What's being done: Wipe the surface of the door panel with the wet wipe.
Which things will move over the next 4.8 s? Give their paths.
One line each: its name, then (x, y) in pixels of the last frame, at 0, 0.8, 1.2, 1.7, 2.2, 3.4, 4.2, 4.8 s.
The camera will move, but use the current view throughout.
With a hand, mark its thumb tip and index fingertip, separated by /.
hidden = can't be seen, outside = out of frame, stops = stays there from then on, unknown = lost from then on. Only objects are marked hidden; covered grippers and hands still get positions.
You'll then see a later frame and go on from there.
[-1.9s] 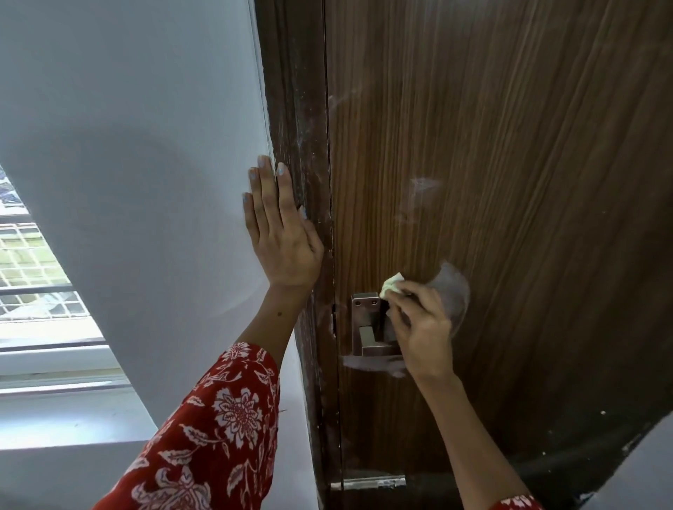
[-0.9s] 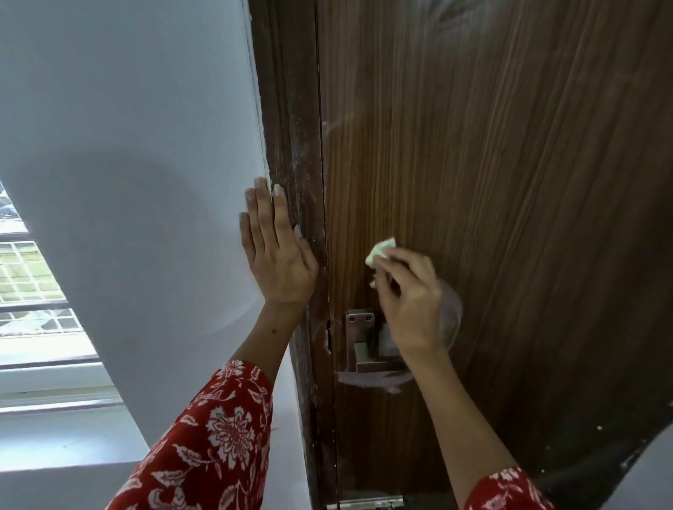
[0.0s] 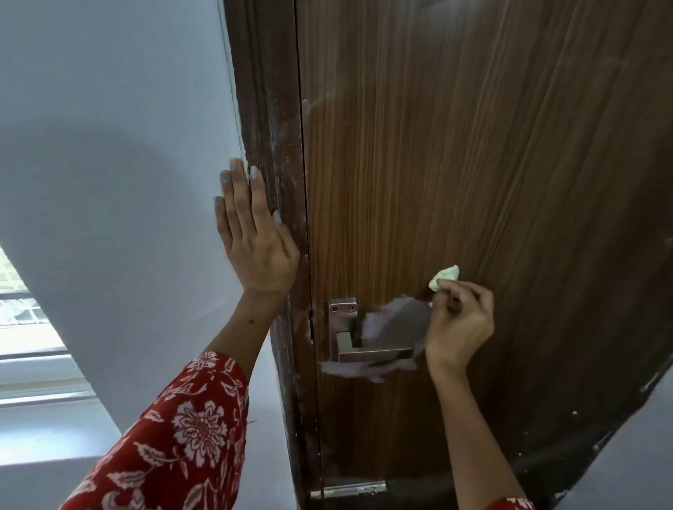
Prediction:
crumpled white wet wipe: (445, 278) (367, 292) (383, 305) (424, 306) (455, 312) (417, 324) (415, 334) (411, 329)
left hand: (272, 207)/(247, 168) (272, 205)/(249, 168) (272, 204)/(249, 168) (269, 204)/(247, 169) (268, 205)/(245, 169) (279, 249)/(262, 216) stops
right hand: (439, 293)/(443, 283) (367, 314)/(365, 296) (381, 320)/(382, 308) (426, 316)/(428, 304) (463, 312)/(469, 302) (421, 335)/(419, 321) (414, 347)/(422, 329) (412, 332)/(419, 320)

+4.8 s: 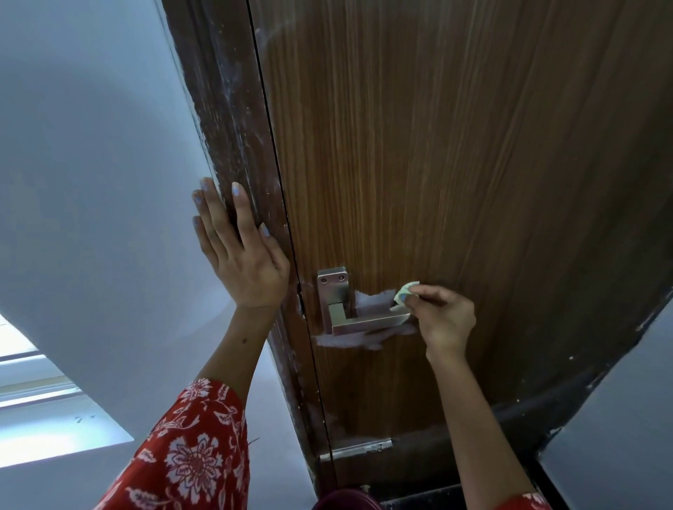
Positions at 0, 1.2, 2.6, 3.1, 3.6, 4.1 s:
crumpled white wet wipe: (406, 293) hidden (369, 305) (385, 305) (413, 326) (420, 323)
right hand: (407, 296)/(414, 284) (355, 289)/(354, 286) (350, 366)/(352, 327) (366, 359)/(374, 320) (406, 341)/(413, 323) (414, 335)/(420, 320)

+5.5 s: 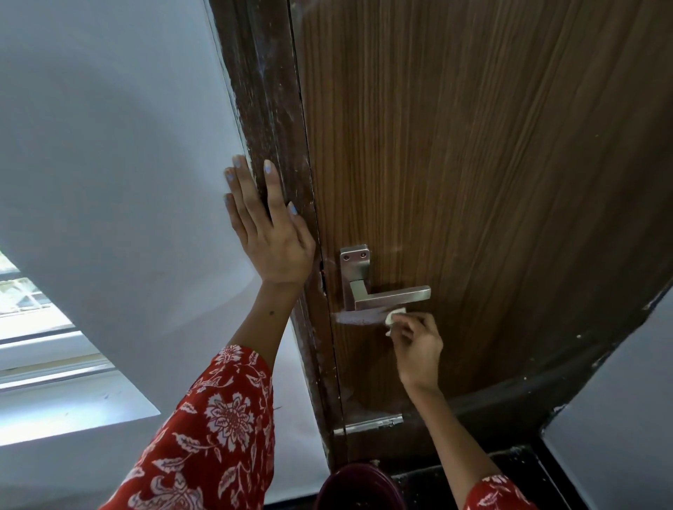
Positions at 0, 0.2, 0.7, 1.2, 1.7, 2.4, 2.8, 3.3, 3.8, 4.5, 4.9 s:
crumpled white wet wipe: (394, 318) (403, 313) (399, 317) (383, 314) (378, 312) (341, 318) (364, 320) (371, 324) (382, 317) (324, 257) (323, 268)
right hand: (396, 330)/(396, 318) (403, 322)/(406, 311) (400, 323)/(402, 312) (386, 321)/(386, 309) (376, 324)/(377, 311) (333, 338)/(334, 316) (358, 337)/(359, 313) (371, 338)/(372, 324) (378, 328)/(380, 314) (301, 294)/(313, 269) (307, 297)/(312, 276)

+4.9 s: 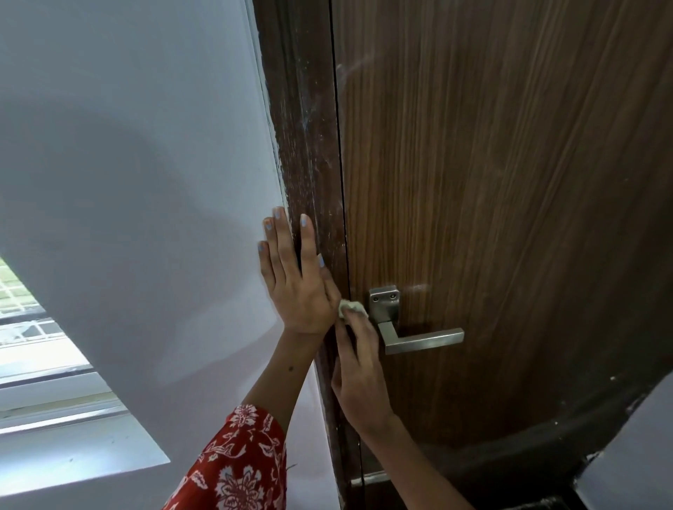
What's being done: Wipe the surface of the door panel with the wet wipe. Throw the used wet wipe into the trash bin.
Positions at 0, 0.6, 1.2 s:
crumpled white wet wipe: (351, 309) (374, 404) outside
left hand: (311, 249)/(295, 211) (312, 286)/(298, 252) outside
right hand: (337, 341)/(339, 317) (379, 417)/(374, 409) outside

